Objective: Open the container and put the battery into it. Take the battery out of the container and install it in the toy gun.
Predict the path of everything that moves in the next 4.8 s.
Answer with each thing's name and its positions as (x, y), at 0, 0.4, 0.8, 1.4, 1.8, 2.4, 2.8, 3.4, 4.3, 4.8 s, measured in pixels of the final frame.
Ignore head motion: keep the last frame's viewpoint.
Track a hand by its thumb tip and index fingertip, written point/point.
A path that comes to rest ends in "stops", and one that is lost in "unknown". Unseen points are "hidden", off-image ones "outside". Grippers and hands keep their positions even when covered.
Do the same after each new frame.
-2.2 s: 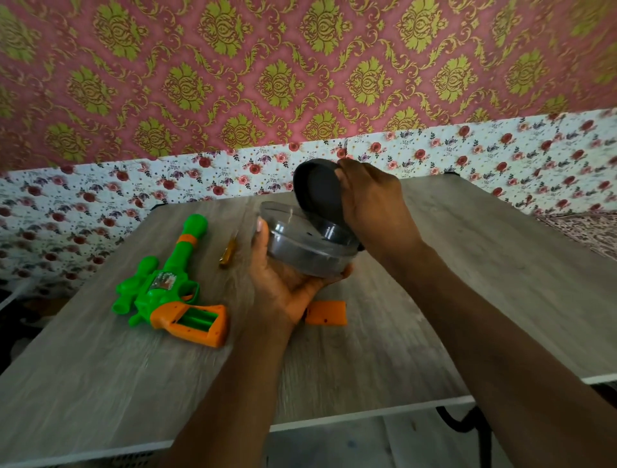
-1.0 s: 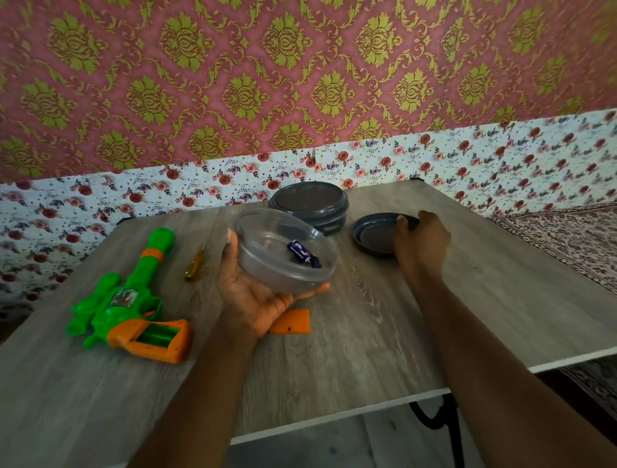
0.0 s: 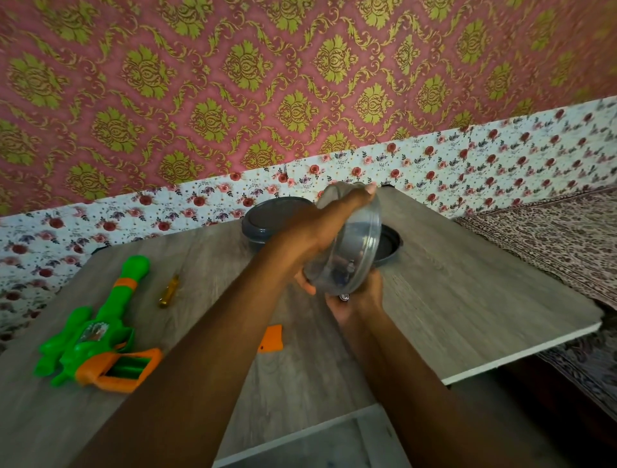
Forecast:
clear round plastic container: (345, 239) (290, 255) (296, 272) (302, 276) (312, 281) (316, 275) stops
green and orange toy gun: (97, 339) (97, 339) (97, 339) (97, 339) (97, 339) (97, 339) (97, 339) (99, 333) (107, 327) (99, 333)
purple AA battery: (344, 296) (348, 289) (356, 287) (369, 284) (351, 270) (239, 290) (171, 334) (145, 354) (150, 332) (128, 343)
purple AA battery: (329, 277) (350, 279) (366, 265) (369, 269) (349, 259) (237, 280) (164, 305) (157, 321) (187, 314) (177, 331)
purple AA battery: hidden hidden hidden (370, 269) (350, 261) (238, 286) (167, 306) (164, 323) (189, 318) hidden
left hand: (381, 180)/(363, 218) (253, 225)/(293, 240) (269, 250)/(279, 248) (265, 264)/(261, 263) (262, 259)/(258, 270) (163, 300)/(167, 293) (92, 345)/(49, 353) (108, 329)/(49, 350) (100, 314)/(96, 320) (102, 321)/(93, 320)
right hand: (352, 256)/(340, 256) (347, 263)/(339, 267) (350, 266)/(342, 267) (362, 254)/(351, 254) (345, 243)/(336, 252) (232, 280)/(223, 290) (155, 307)/(151, 324) (134, 331)/(154, 333) (155, 313)/(170, 322) (144, 326)/(139, 324)

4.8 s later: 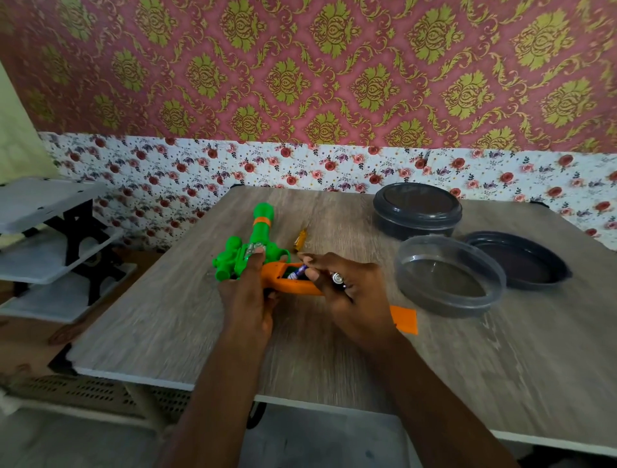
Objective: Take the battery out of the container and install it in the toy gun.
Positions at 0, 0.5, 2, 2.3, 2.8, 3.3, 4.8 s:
purple AA battery: (337, 280) (373, 254) (338, 254) (343, 273) (333, 253) (315, 278) (310, 282)
right hand: (313, 264)/(306, 261) (352, 240)/(345, 251) (294, 250)/(329, 258) (337, 260)/(327, 269) (331, 256)/(329, 252) (319, 267)/(307, 269) (312, 285)/(337, 288)

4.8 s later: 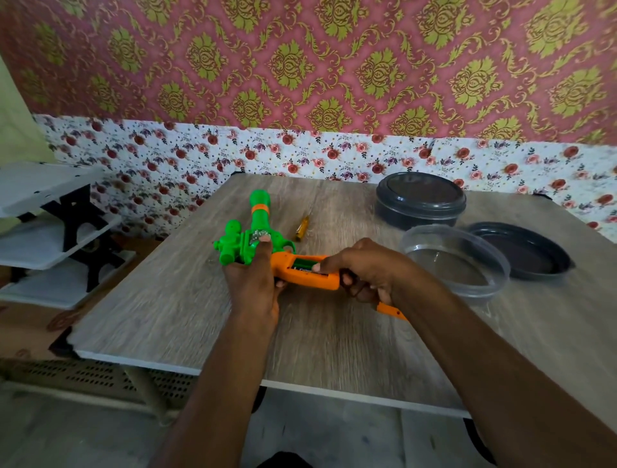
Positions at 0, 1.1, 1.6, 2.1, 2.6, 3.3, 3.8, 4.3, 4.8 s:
green and orange toy gun: (258, 244) (260, 244) (260, 243) (262, 244) (263, 243) (266, 244) (268, 243) (266, 245) (271, 246)
orange battery cover: (390, 311) (390, 311) (390, 311) (390, 311) (390, 311) (390, 311) (390, 311) (390, 311) (434, 342)
purple AA battery: (345, 278) (340, 247) (336, 234) (326, 249) (321, 255) (315, 273) (319, 272) (317, 276) (321, 280)
left hand: (266, 234)/(250, 230) (267, 235)/(249, 234) (267, 235)/(248, 234) (271, 234)/(249, 229) (285, 241)/(275, 241) (275, 236)/(277, 240) (276, 236)/(277, 240) (278, 241)/(273, 243) (287, 245)/(276, 245)
right hand: (316, 272)/(341, 275) (338, 228)/(320, 227) (322, 238)/(327, 221) (336, 248)/(322, 239) (319, 254)/(317, 241) (306, 259)/(309, 262) (314, 271)/(315, 263) (374, 251)/(361, 244) (396, 311)/(383, 300)

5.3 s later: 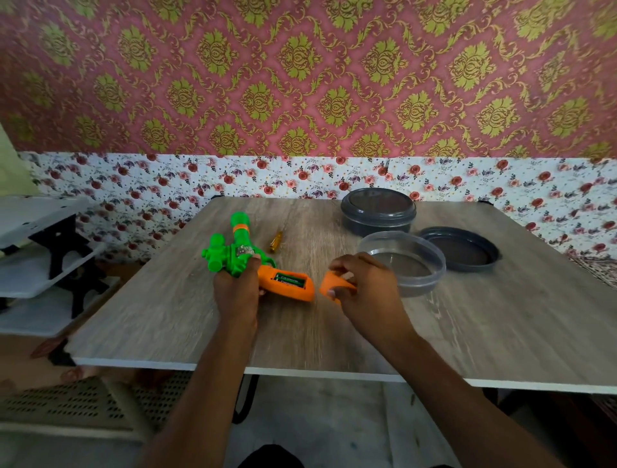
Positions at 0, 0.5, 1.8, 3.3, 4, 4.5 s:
green and orange toy gun: (244, 256) (243, 255) (241, 256) (231, 257) (236, 257) (237, 257)
orange battery cover: (336, 285) (282, 270) (264, 269) (271, 270) (285, 274) (286, 274)
left hand: (255, 255)/(245, 252) (254, 255)/(243, 252) (255, 258)/(252, 255) (242, 254)/(234, 251) (248, 258)/(238, 252) (249, 258)/(241, 253)
right hand: (333, 290)/(331, 269) (288, 282)/(287, 269) (278, 289)/(280, 282) (298, 254)/(290, 248) (338, 296)/(332, 292) (337, 287)/(332, 288)

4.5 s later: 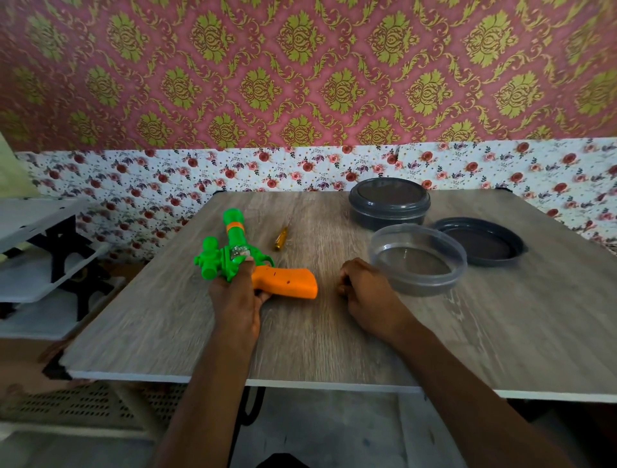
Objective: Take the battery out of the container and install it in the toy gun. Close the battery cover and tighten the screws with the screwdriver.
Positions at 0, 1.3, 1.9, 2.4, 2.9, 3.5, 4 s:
yellow screwdriver: (281, 237) (281, 237) (281, 237) (281, 237) (281, 237) (294, 237) (309, 237)
tiny dark screw: (341, 288) (288, 281) stops
left hand: (252, 259)/(243, 254) (253, 259)/(246, 257) (250, 261)/(247, 257) (250, 261)/(245, 258) (250, 261)/(237, 255) (252, 262)/(228, 257) (268, 264)/(240, 252)
right hand: (348, 288)/(343, 289) (287, 280)/(290, 278) (292, 283)/(290, 281) (290, 289)/(289, 283) (291, 244)/(279, 236) (287, 248)/(277, 244) (312, 240)/(303, 224)

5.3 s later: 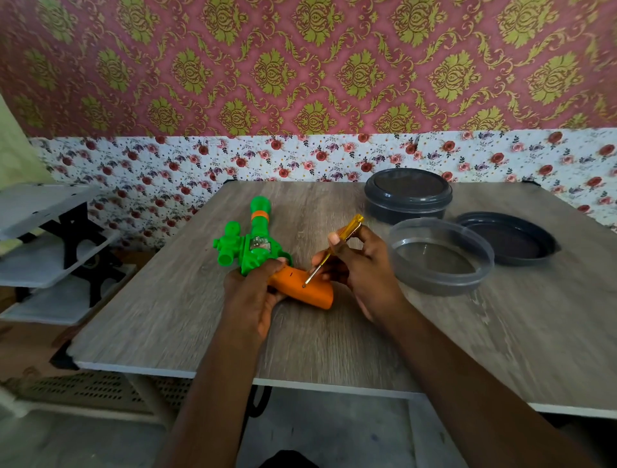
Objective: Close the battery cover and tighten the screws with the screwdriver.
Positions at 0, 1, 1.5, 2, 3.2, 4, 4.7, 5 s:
yellow screwdriver: (337, 244) (330, 240) (319, 246) (306, 247) stops
right hand: (332, 233)/(336, 238) (337, 231)/(334, 206) (328, 223)/(317, 209) (309, 224)/(296, 207) (310, 223)/(295, 207) (313, 228)/(297, 209) (308, 224)/(295, 211) (305, 224)/(291, 207)

